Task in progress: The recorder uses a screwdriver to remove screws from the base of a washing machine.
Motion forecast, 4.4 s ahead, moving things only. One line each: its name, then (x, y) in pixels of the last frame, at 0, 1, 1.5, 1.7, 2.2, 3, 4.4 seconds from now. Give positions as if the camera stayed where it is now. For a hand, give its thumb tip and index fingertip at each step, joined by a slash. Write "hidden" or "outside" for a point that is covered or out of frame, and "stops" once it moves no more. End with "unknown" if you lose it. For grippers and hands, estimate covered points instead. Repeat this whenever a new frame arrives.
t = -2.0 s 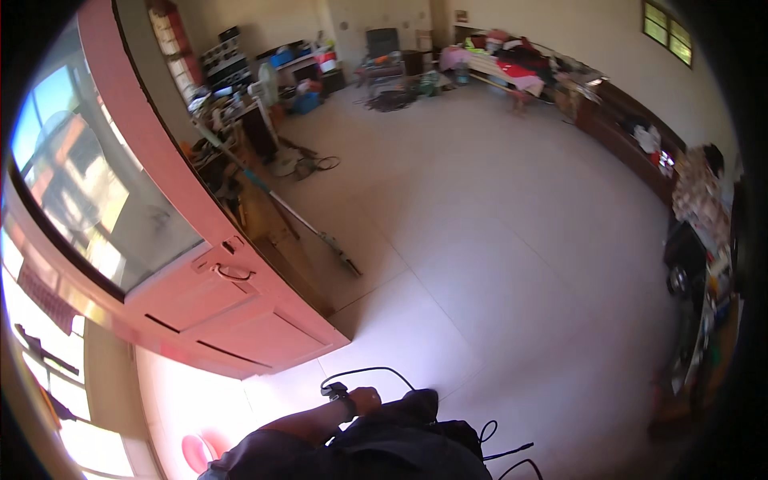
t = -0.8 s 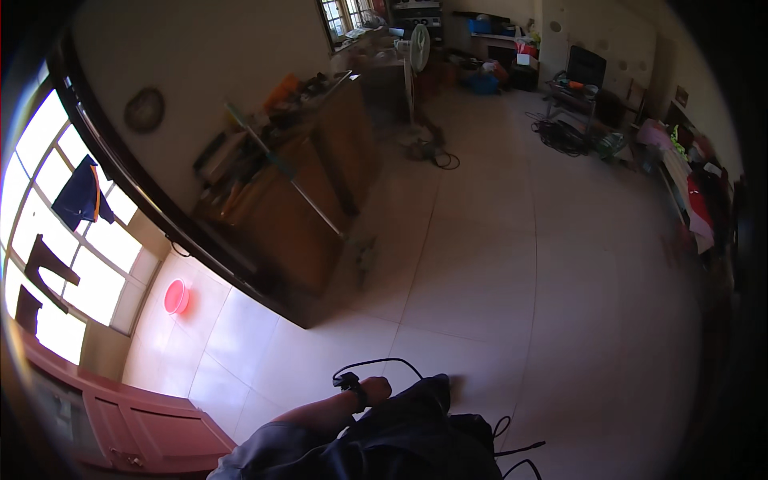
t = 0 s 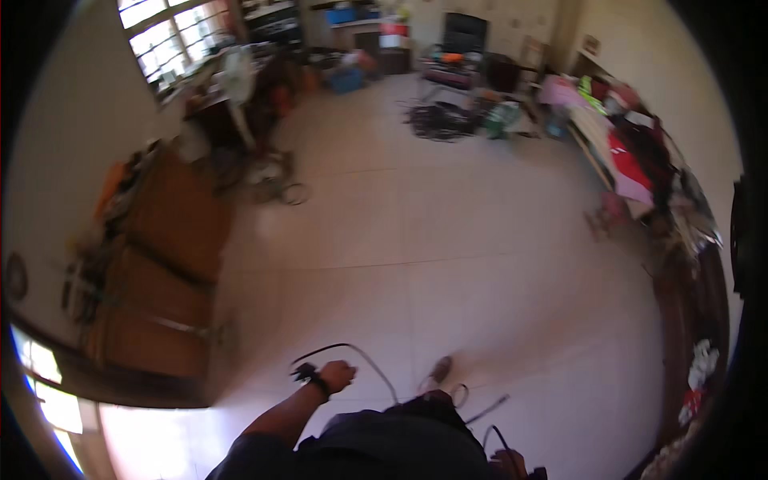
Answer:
left hand: (352, 373)/(349, 378) (468, 186)/(465, 188) (499, 167)/(494, 172) (502, 151)/(497, 157) (513, 114)/(510, 120) (526, 118)/(525, 120) (563, 113)/(562, 119)
right hand: (502, 451)/(496, 452) (563, 283)/(559, 289) (592, 217)/(589, 221) (591, 189)/(589, 192) (589, 178)/(588, 181) (594, 151)/(593, 155) (586, 127)/(587, 133)

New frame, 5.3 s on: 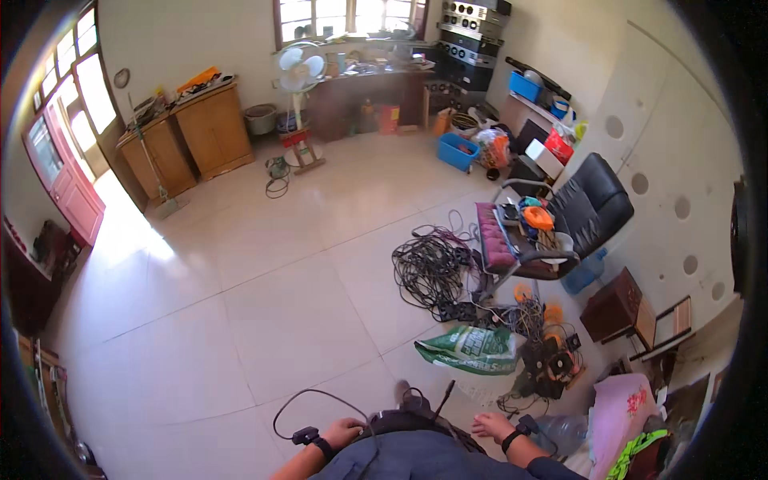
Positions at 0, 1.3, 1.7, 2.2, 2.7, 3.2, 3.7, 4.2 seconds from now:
left hand: (361, 430)/(365, 427) (200, 343)/(203, 344) (174, 319)/(174, 320) (142, 298)/(147, 303) (104, 278)/(105, 279) (96, 254)/(98, 257) (88, 253)/(90, 254) (79, 224)/(79, 225)
right hand: (477, 415)/(475, 419) (293, 250)/(299, 257) (239, 230)/(244, 236) (183, 207)/(184, 212) (159, 210)/(163, 215) (142, 192)/(142, 198) (123, 190)/(124, 195) (115, 190)/(115, 195)

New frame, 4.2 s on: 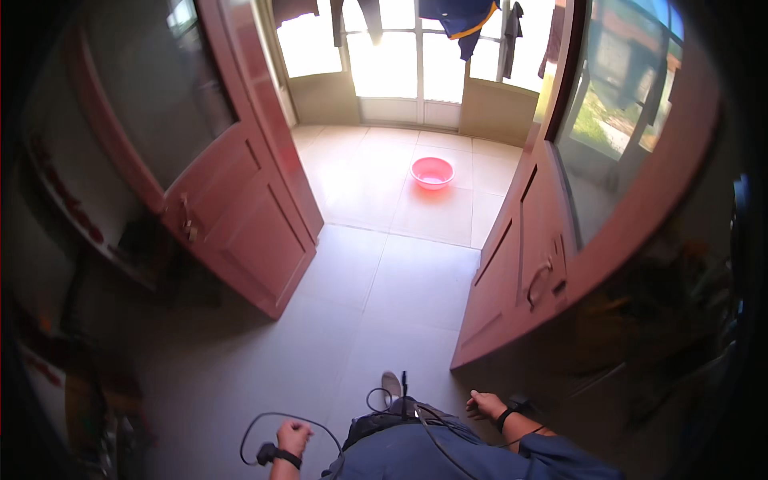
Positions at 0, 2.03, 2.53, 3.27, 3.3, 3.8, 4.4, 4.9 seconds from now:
left hand: (307, 429)/(304, 430) (457, 127)/(456, 129) (520, 129)/(516, 131) (596, 146)/(594, 148) (599, 148)/(597, 150) (623, 163)/(620, 162) (663, 183)/(660, 184) (670, 193)/(669, 195)
right hand: (474, 392)/(469, 405) (513, 187)/(503, 187) (563, 191)/(553, 191) (612, 198)/(605, 197) (614, 201)/(607, 199) (661, 217)/(655, 216) (673, 231)/(668, 229) (696, 241)/(694, 241)

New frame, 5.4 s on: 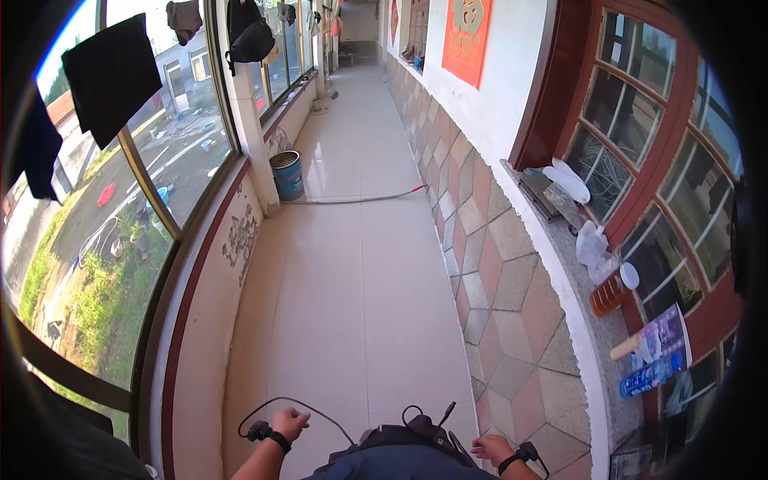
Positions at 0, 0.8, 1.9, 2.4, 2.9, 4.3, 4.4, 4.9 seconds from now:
left hand: (307, 417)/(302, 421) (315, 273)/(314, 280) (332, 148)/(329, 154) (339, 107)/(339, 109) (348, 102)/(345, 104) (350, 79)/(349, 81) (349, 73)/(348, 75) (350, 72)/(350, 74)
right hand: (479, 440)/(474, 442) (446, 234)/(442, 242) (411, 132)/(407, 138) (403, 122)/(399, 126) (404, 101)/(401, 104) (389, 77)/(388, 80) (387, 76)/(386, 78) (384, 71)/(382, 74)

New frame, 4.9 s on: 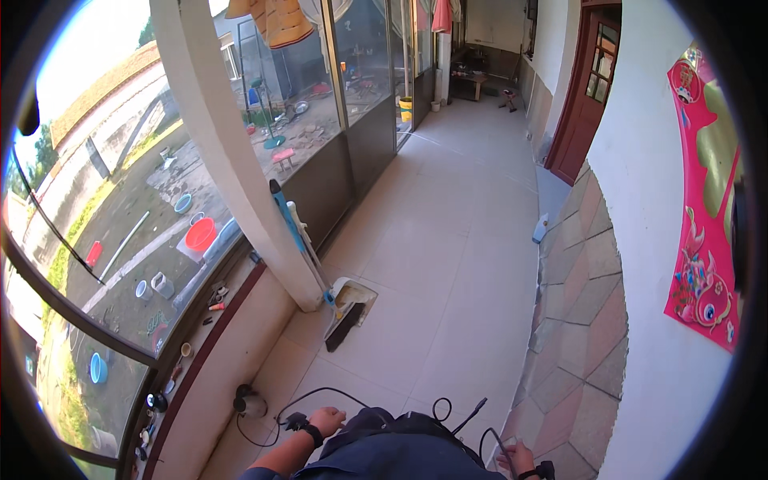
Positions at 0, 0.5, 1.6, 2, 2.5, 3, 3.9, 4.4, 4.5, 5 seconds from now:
left hand: (343, 415)/(341, 419) (379, 284)/(377, 287) (449, 139)/(447, 145) (453, 130)/(452, 134) (433, 123)/(432, 126) (417, 96)/(414, 97) (382, 88)/(380, 90) (356, 102)/(354, 104) (352, 100)/(350, 102) (338, 107)/(337, 110)
right hand: (521, 441)/(506, 449) (533, 310)/(523, 320) (538, 168)/(534, 174) (543, 163)/(539, 172) (501, 117)/(500, 123) (470, 99)/(470, 104) (424, 93)/(425, 95) (401, 94)/(401, 95) (396, 92)/(396, 94) (382, 97)/(382, 98)

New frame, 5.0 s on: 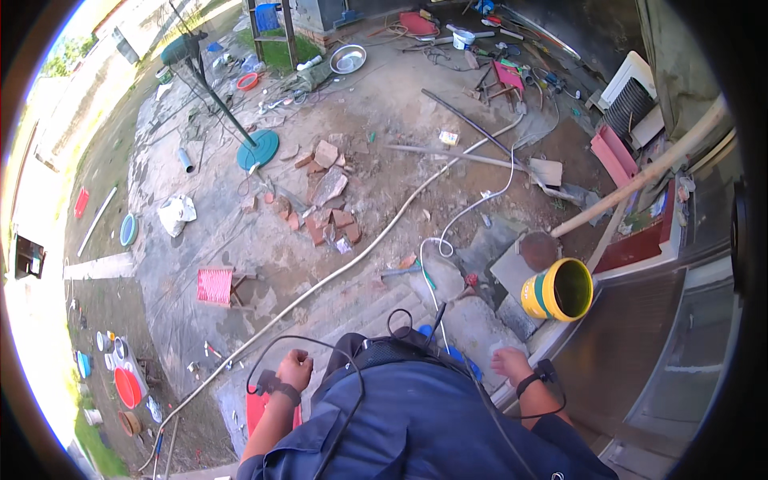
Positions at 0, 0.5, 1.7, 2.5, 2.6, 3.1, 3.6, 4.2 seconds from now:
left hand: (308, 360)/(304, 357) (300, 240)/(300, 244) (389, 40)/(388, 42) (436, 9)/(430, 11) (436, 8)/(431, 10) (450, 3)/(447, 5) (456, 2)/(452, 4) outside
right hand: (500, 356)/(495, 357) (452, 226)/(449, 230) (467, 65)/(464, 68) (505, 39)/(504, 43) (508, 36)/(507, 41) (512, 24)/(511, 27) (514, 17)/(513, 20) (518, 11)/(517, 12)

